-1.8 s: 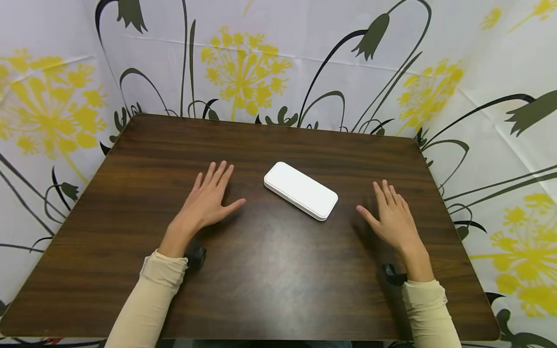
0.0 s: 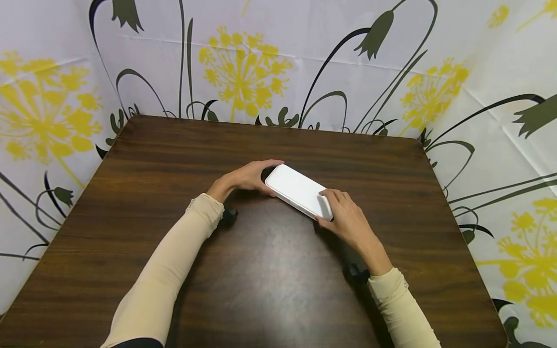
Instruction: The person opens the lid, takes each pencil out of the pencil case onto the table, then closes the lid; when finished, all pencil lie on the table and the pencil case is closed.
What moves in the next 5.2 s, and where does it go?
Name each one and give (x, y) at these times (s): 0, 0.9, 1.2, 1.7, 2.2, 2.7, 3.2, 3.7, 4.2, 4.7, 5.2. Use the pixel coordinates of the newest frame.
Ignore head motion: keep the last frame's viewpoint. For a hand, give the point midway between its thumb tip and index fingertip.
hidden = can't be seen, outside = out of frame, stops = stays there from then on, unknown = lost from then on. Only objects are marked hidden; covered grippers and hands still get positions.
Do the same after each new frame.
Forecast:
black and silver pencil: hidden hidden hidden hidden hidden (307, 190) (312, 179) (303, 195) (295, 222) (299, 235) (297, 241)
right hand: (307, 205) (329, 182) (337, 168) (328, 175) (304, 195) (303, 194) (310, 185) (305, 201) (301, 227) (301, 237) (306, 196)

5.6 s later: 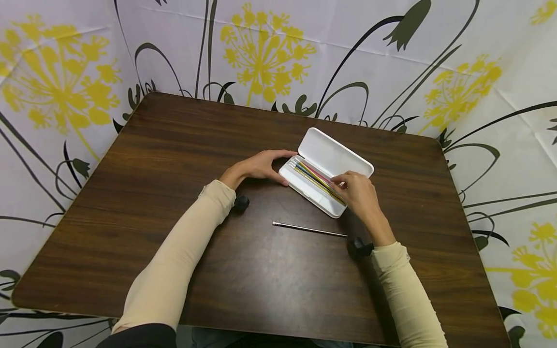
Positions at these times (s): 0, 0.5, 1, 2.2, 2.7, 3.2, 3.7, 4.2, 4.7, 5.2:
yellow striped pencil: hidden (323, 186) (326, 165) (316, 214) (314, 223) stops
green striped pencil: hidden hidden hidden hidden hidden hidden hidden (323, 184) (324, 169) (320, 183)
right hand: (319, 184) (317, 187) (327, 175) (319, 218) (314, 226) (321, 185) (316, 181) (312, 186) (321, 175) (325, 188)

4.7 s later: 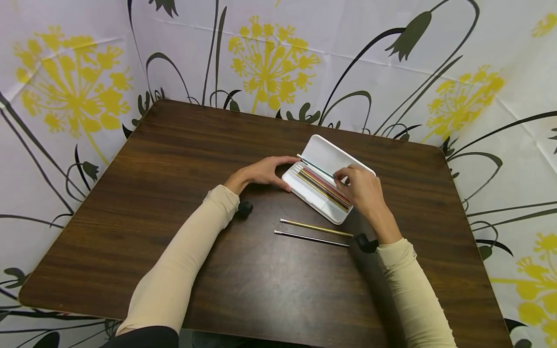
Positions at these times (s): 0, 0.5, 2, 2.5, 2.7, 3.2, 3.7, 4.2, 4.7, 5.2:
green striped pencil: (326, 174) (323, 188) (317, 235) stops
dark green striped pencil: hidden hidden hidden hidden hidden hidden (327, 192) (332, 176) (326, 209) (321, 228)
right hand: (323, 181) (327, 193) (315, 234) (325, 182) (326, 177) (321, 196) (321, 195) (337, 186) (334, 215) (326, 231)

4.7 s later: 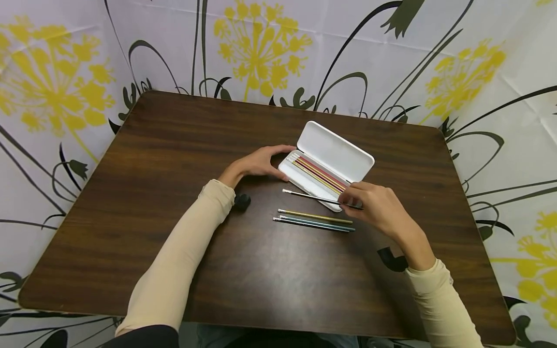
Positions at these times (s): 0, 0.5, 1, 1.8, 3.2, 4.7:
dark green striped pencil: (322, 199) (318, 219) stops
right hand: (331, 205) (323, 222) (322, 222) (343, 167) (321, 186) (319, 185)

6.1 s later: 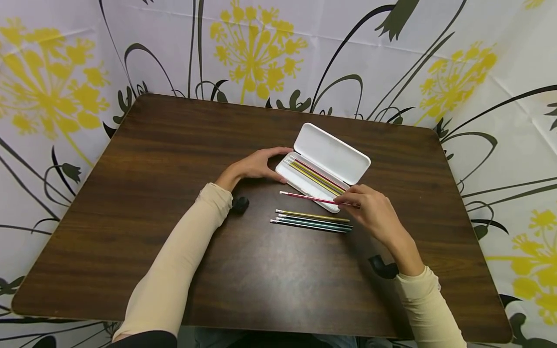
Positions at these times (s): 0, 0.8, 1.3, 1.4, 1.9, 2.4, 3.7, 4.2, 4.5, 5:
red striped pencil: (319, 200) (314, 215) stops
red striped pencil: hidden hidden hidden hidden (321, 176) (321, 176) (320, 177) (319, 178) (318, 165) (324, 169)
right hand: (327, 205) (320, 218) (318, 221) (319, 221) (325, 190) (331, 166) (314, 183) (313, 181) (318, 171) (328, 177)

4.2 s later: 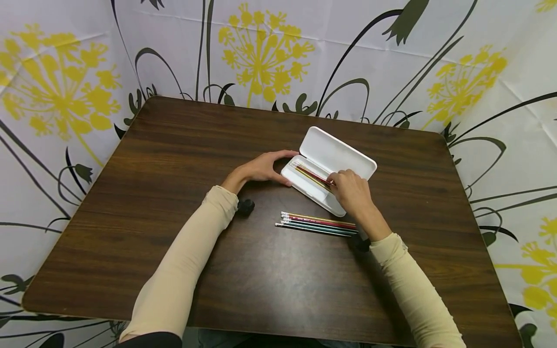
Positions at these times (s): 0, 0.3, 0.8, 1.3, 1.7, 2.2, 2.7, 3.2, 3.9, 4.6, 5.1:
red striped pencil: (325, 181) (324, 168) (330, 172) (322, 218) (318, 231) (321, 234) stops
yellow striped pencil: hidden hidden hidden (322, 180) (322, 180) (322, 180) (322, 180) (322, 180) (322, 180) (331, 165) (319, 200)
right hand: (318, 184) (324, 174) (334, 181) (331, 224) (324, 235) (323, 237) (327, 198) (326, 184) (321, 188) (333, 177) (328, 209)

